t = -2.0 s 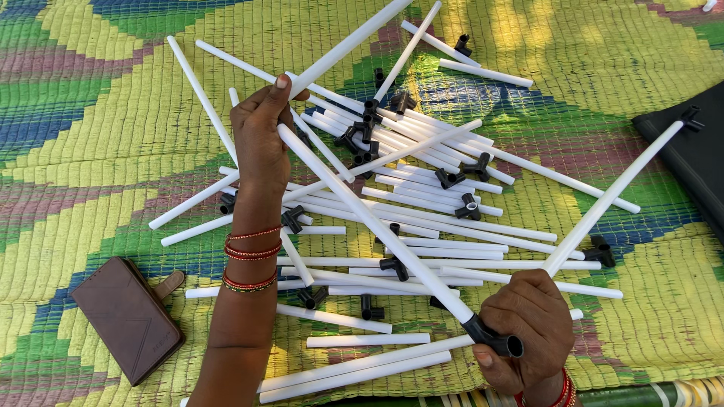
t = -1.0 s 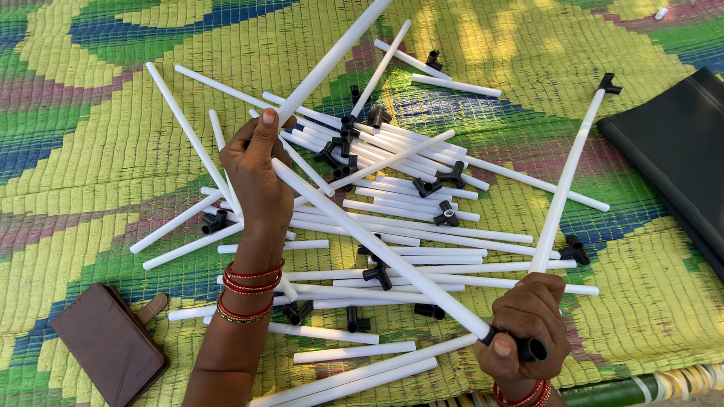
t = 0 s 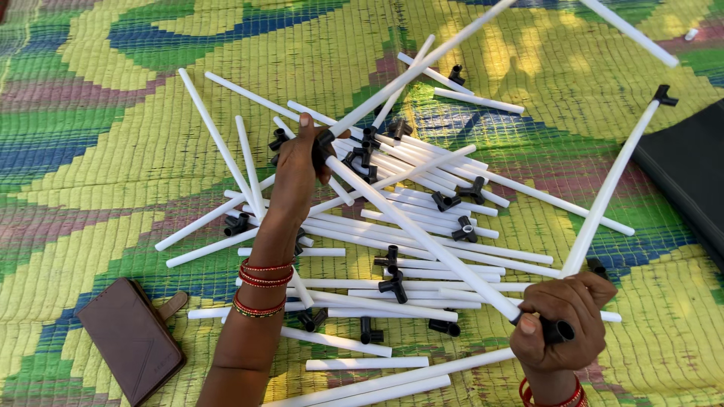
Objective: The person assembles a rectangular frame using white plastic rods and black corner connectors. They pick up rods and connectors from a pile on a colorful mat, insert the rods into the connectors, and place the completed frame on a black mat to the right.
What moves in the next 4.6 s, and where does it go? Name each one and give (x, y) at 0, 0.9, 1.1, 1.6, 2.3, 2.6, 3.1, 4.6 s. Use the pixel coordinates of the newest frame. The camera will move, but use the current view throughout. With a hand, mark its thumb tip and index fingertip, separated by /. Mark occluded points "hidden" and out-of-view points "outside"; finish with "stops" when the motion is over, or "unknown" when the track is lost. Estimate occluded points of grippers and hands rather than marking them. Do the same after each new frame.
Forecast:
white rod frame with black corner connectors: (492, 181) (502, 150) (505, 154) (509, 144) (492, 131) (488, 134) (486, 135) (463, 142)
left hand: (302, 117)/(347, 138) (340, 144)/(348, 149) (328, 135)/(338, 142) (323, 131)/(330, 135) (327, 129)/(338, 125) (291, 115)/(339, 132) (307, 123)/(338, 119) (360, 158)/(361, 207)
right hand: (535, 308)/(527, 307) (487, 311)/(518, 327) (469, 312)/(507, 329) (458, 312)/(498, 328) (440, 295)/(472, 304) (441, 300)/(468, 302) (445, 302)/(475, 303) (458, 282)/(460, 303)

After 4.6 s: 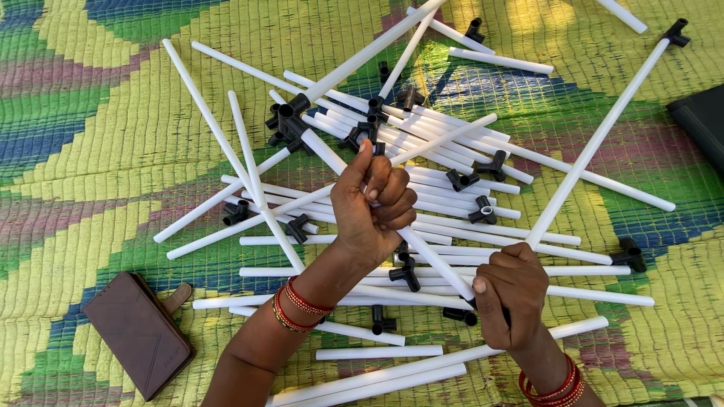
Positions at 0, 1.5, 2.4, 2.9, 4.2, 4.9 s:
white rod frame with black corner connectors: (481, 113) (510, 125) (509, 109) (509, 110) (507, 113) (555, 95)
left hand: (361, 139)/(366, 195) (352, 164)/(363, 166) (398, 210)/(404, 205) (396, 207)/(404, 201) (413, 221)/(418, 221) (332, 177)/(329, 167)
right hand: (476, 273)/(479, 294) (502, 238)/(495, 226) (460, 268)/(449, 257) (451, 278)/(446, 259) (459, 290)/(461, 272) (580, 254)/(603, 247)

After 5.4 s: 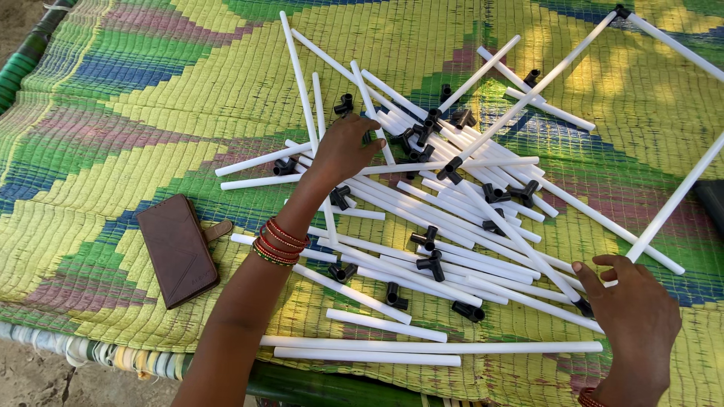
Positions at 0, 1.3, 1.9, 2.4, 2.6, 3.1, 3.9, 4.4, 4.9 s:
white rod frame with black corner connectors: (605, 147) (608, 148) (577, 130) (433, 141) (394, 161) (397, 158) (430, 145) (453, 146) (475, 144)
left hand: (384, 143)/(378, 128) (430, 165)/(426, 163) (425, 124)/(447, 122) (260, 101)/(278, 122) (237, 152)/(260, 161) (459, 137)/(454, 119) (592, 141)/(601, 128) (628, 155)/(649, 144) (622, 154)/(639, 140)
right hand: (578, 270)/(605, 268) (545, 279)/(558, 266) (505, 256)/(510, 227) (696, 245)/(709, 234) (658, 226)/(680, 211) (638, 190)/(646, 167) (641, 168)/(639, 146) (644, 185)/(644, 181) (657, 224)/(688, 189)

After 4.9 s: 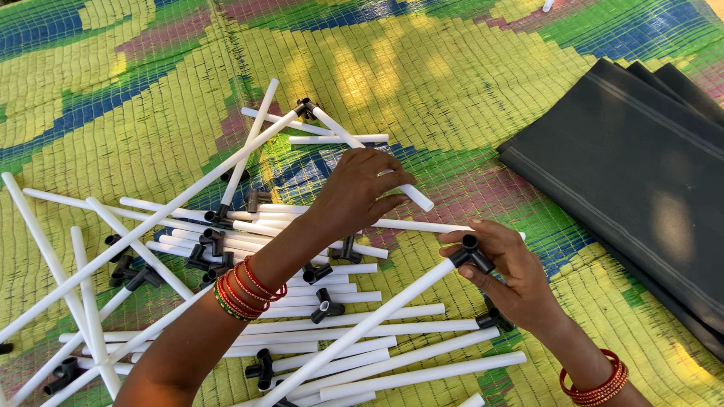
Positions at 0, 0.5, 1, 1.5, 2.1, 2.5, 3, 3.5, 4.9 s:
white rod frame with black corner connectors: (232, 288) (257, 287) (283, 279) (275, 276) (268, 279) (268, 275) (257, 275) (253, 276) (277, 234)
left hand: (405, 201)/(412, 182) (442, 301)/(446, 326) (452, 320)/(450, 351) (455, 319)/(436, 331) (434, 283)/(422, 279) (428, 250)/(447, 238) (430, 250)/(446, 240) (412, 245)/(438, 228) outside
right hand: (465, 269)/(471, 227) (461, 301)/(475, 247) (464, 304)/(475, 276) (460, 271)/(477, 290) (464, 296)/(487, 310) (452, 300)/(478, 311) (450, 299)/(470, 311) (439, 287)/(457, 296) (522, 318)/(530, 340)

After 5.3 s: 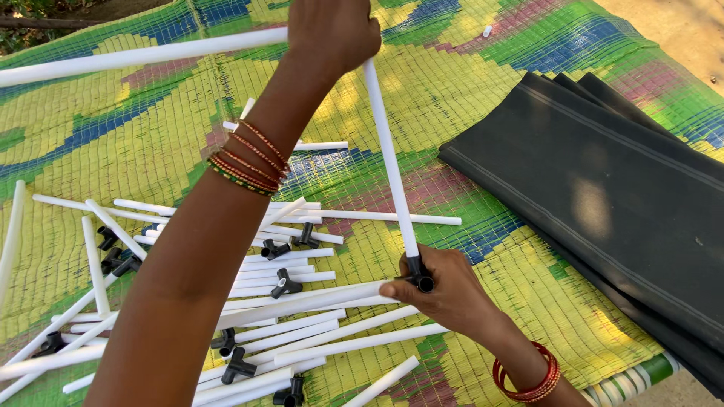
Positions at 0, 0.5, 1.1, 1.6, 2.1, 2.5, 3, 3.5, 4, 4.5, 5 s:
white rod frame with black corner connectors: (198, 187) (200, 258) (208, 285) (265, 219) (455, 155) (456, 150) (449, 162) (440, 162) (452, 146) (445, 139) (438, 145)
long white plastic rod: (374, 207) (374, 207) (374, 207) (374, 207) (374, 207) (353, 219) (314, 263) (306, 268) (303, 269) stops
short white plastic rod: hidden hidden hidden hidden (269, 202) (269, 202) (271, 192) (280, 148) stops
left hand: (366, 26)/(359, 29) (400, 156)/(386, 154) (251, 345)/(250, 320) (247, 333)/(270, 319) (417, 201)/(425, 198) (387, 229)/(391, 211) (334, 266)/(344, 258) (328, 269)/(338, 259) stops
right hand: (383, 289)/(409, 287) (436, 279)/(441, 278) (405, 237)/(414, 230) (474, 217)/(477, 211) (599, 210)/(614, 216) (601, 203)/(622, 213) (587, 232)/(611, 226) (583, 227)/(593, 227) (600, 218)/(612, 215) (602, 223)/(606, 205) (614, 227)/(621, 218)

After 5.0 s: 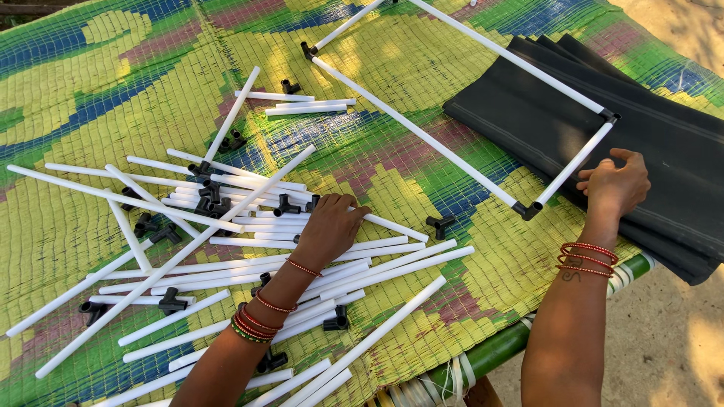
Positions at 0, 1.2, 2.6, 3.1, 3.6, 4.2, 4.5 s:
white rod frame with black corner connectors: (459, 97) (462, 97) (334, 77) (209, 213) (216, 227) (213, 237) (205, 243)
long white plastic rod: (351, 210) (336, 216) (312, 284) stops
left hand: (360, 220)/(367, 211) (362, 224)/(369, 213) (336, 235)/(346, 210) (219, 335)/(210, 314) (223, 318)/(216, 304) (230, 324)/(210, 327) (314, 297)/(297, 289)
right hand: (608, 162)/(613, 155) (610, 151)/(615, 146) (409, 188)/(430, 195) (360, 265)/(376, 262) (440, 185)/(449, 180) (442, 249)/(434, 227) (441, 233)/(436, 221)

